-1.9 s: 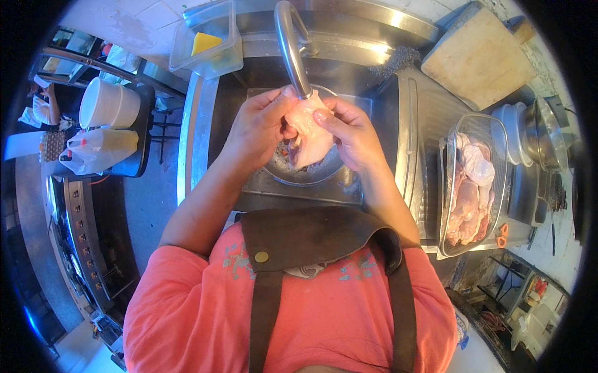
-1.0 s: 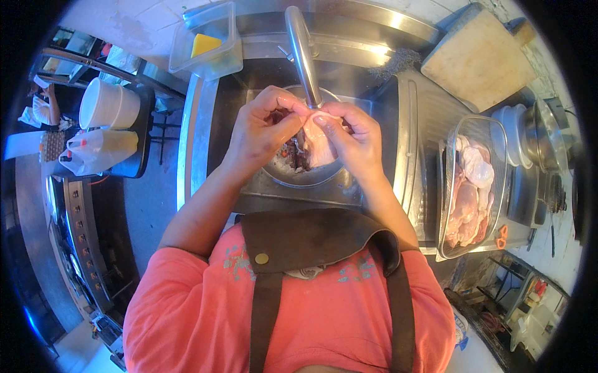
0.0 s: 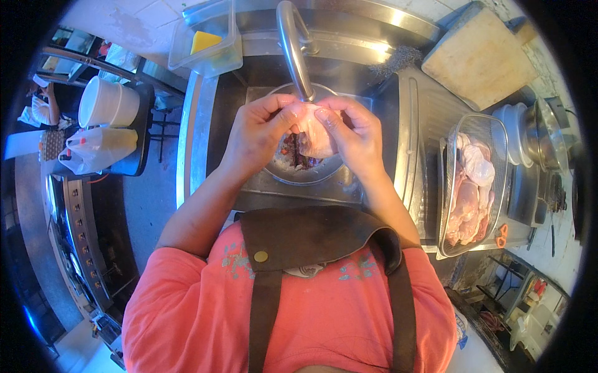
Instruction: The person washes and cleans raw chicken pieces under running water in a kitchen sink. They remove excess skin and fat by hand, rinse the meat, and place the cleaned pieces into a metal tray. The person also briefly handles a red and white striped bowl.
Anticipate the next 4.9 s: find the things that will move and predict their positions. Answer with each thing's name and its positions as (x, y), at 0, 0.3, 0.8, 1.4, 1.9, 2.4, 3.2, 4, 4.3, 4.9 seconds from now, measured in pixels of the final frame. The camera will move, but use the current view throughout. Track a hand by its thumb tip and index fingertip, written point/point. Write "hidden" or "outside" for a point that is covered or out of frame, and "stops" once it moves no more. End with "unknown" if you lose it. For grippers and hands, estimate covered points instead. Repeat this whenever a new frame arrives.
raw chicken thigh piece: (313, 131) (313, 135) (312, 129) (310, 128) (311, 127) (312, 124) (309, 131) (319, 121) (326, 102) (339, 104)
left hand: (299, 109)/(304, 110) (297, 108)/(300, 104) (299, 117)/(301, 109) (295, 115)/(291, 112) (306, 110)/(307, 112) (296, 112)/(297, 105) (292, 118)/(295, 110) (312, 117)/(315, 106) (317, 149)/(326, 130) (312, 122)/(315, 105)
right hand: (319, 115)/(319, 107) (318, 113)/(317, 108) (319, 118)/(318, 109) (313, 120)/(312, 113) (315, 101)/(315, 96) (316, 108)/(317, 103) (310, 119)/(308, 110) (351, 88)/(337, 85) (341, 106)/(320, 94) (378, 93)/(345, 78)

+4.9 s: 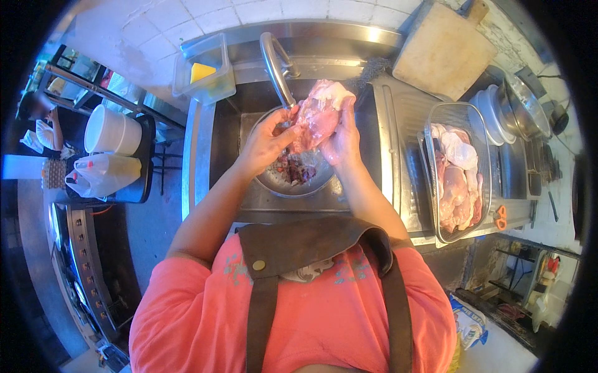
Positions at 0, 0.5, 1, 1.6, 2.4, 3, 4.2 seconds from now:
raw chicken thigh piece: (319, 114) (320, 106) (320, 106) (365, 96) (446, 139) (446, 139) hidden
left hand: (298, 132)/(299, 119) (297, 134)/(298, 115) (295, 131)/(294, 132) (292, 131)/(296, 130) (277, 82)/(276, 86) (273, 91)/(269, 85) (188, 333)/(190, 333)
right hand: (350, 99)/(322, 92) (330, 99)/(317, 93) (319, 107)/(324, 90) (363, 110)/(380, 88) (288, 120)/(282, 126) (331, 179)/(330, 156) (122, 233)/(124, 230)

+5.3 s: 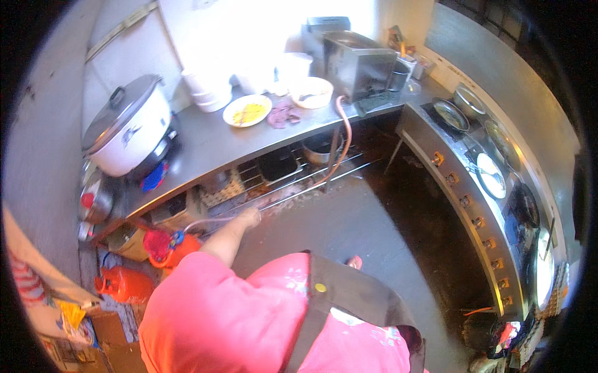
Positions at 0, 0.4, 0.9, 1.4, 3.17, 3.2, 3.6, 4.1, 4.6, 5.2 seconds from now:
left hand: (259, 222)/(254, 224) (276, 192)/(265, 200) (265, 211)/(262, 215) (289, 195)/(286, 205) outside outside outside outside outside outside
right hand: (391, 310)/(393, 313) (414, 224)/(417, 222) (400, 172)/(402, 169) (389, 150)/(390, 147) (150, 371)/(149, 370) (150, 372)/(150, 372) (136, 338)/(137, 334) outside outside outside

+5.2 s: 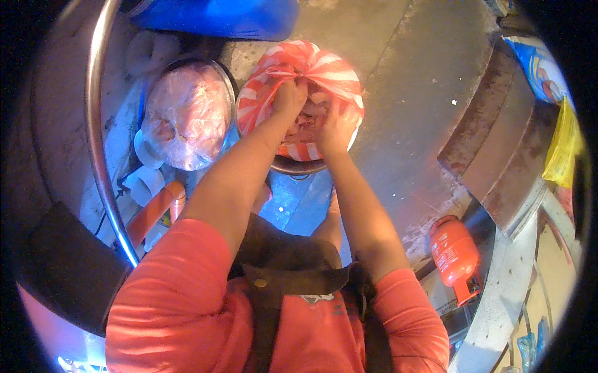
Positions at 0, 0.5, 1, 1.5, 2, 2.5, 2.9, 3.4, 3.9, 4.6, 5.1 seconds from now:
red and white striped plastic bag: (300, 98) (301, 100) (300, 104) (288, 124) (288, 124) (288, 124) (303, 98) (304, 96) (280, 137) stops
raw chicken leg piece: hidden hidden (295, 116) (173, 313) (46, 273) (38, 265) stops
raw chicken leg piece: hidden hidden hidden outside (55, 326) (103, 356) (103, 356) (103, 356) (103, 356) hidden hidden
raw chicken leg piece: hidden hidden hidden hidden hidden hidden hidden hidden (314, 200) (90, 372) (60, 328)
raw chicken leg piece: hidden hidden hidden hidden hidden hidden hidden hidden (304, 160) outside (90, 337)
left hand: (303, 79)/(297, 77) (320, 82)/(312, 78) (297, 135)/(297, 131) (194, 347)/(192, 335) (79, 315)/(58, 305) (273, 217)/(275, 204) (311, 90)/(295, 71) (323, 83)/(315, 82) (298, 178)/(294, 167) outside (93, 339)/(96, 339)
right hand: (323, 115)/(334, 96) (326, 108)/(330, 90) (341, 124)/(339, 109) outside (101, 342)/(80, 340) (392, 165)/(405, 149) (308, 135)/(308, 117) (330, 97)/(333, 89) (322, 205)/(315, 194) outside/(86, 370) (95, 344)/(72, 344)

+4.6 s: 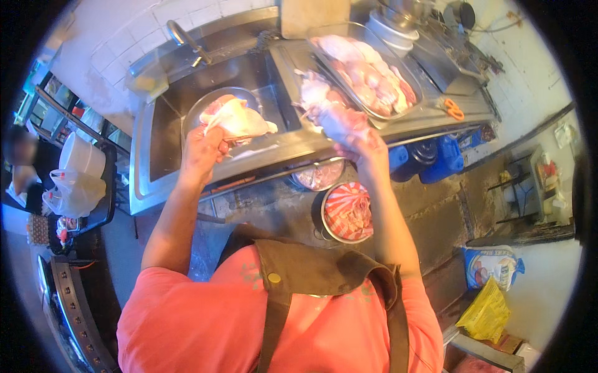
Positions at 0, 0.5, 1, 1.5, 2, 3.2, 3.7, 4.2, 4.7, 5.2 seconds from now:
metal faucet handle: (197, 62) (197, 62) (200, 64) (203, 69) (185, 58) stops
raw chicken leg piece: (346, 126) (340, 110) stops
raw chicken leg piece: (238, 120) (191, 91) (230, 89) (231, 88) (223, 71) (216, 90) (215, 74) (208, 69) (206, 76) (209, 76)
left hand: (222, 130)/(227, 136) (186, 94)/(188, 100) (199, 72)/(201, 78) (204, 71)/(218, 79) (219, 62)/(221, 65) (204, 75)/(206, 75) (208, 63)/(208, 69) (214, 76)/(213, 84) (203, 61)/(201, 67) (199, 69)/(205, 68)
right hand: (352, 136)/(352, 127) (265, 112)/(282, 88) (231, 72)/(227, 76) (237, 73)/(227, 77) (227, 62)/(224, 63) (225, 72)/(222, 73) (212, 64)/(209, 67) (208, 71)/(210, 65) (208, 65)/(200, 69) (221, 56)/(212, 68)

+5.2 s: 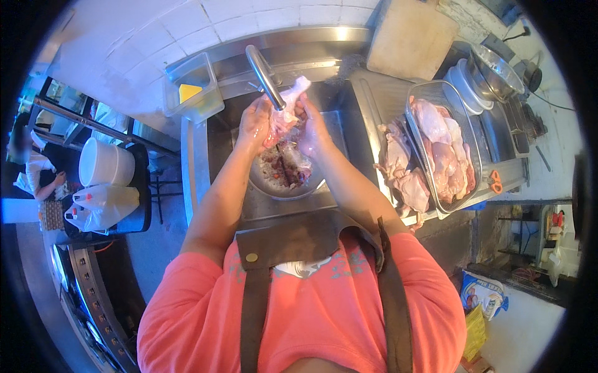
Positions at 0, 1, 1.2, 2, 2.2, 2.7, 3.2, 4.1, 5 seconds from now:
raw chicken leg piece: (285, 114) (302, 113) (320, 109) (278, 132) (291, 107) (293, 129) (288, 126) (298, 117) (272, 141)
left hand: (272, 101)/(278, 98) (293, 99)/(294, 105) (311, 125)/(311, 139) (270, 93)/(270, 97) (291, 98)/(284, 98) (289, 103)/(284, 103) (283, 92)/(278, 88) (276, 111)/(278, 108) (255, 119)/(275, 132)
right hand: (305, 95)/(287, 101) (302, 90)/(305, 90) (333, 82)/(331, 86) (282, 115)/(281, 113) (287, 120)/(291, 101) (287, 117)/(285, 105) (297, 113)/(291, 106) (294, 117)/(299, 102) (262, 107)/(263, 109)

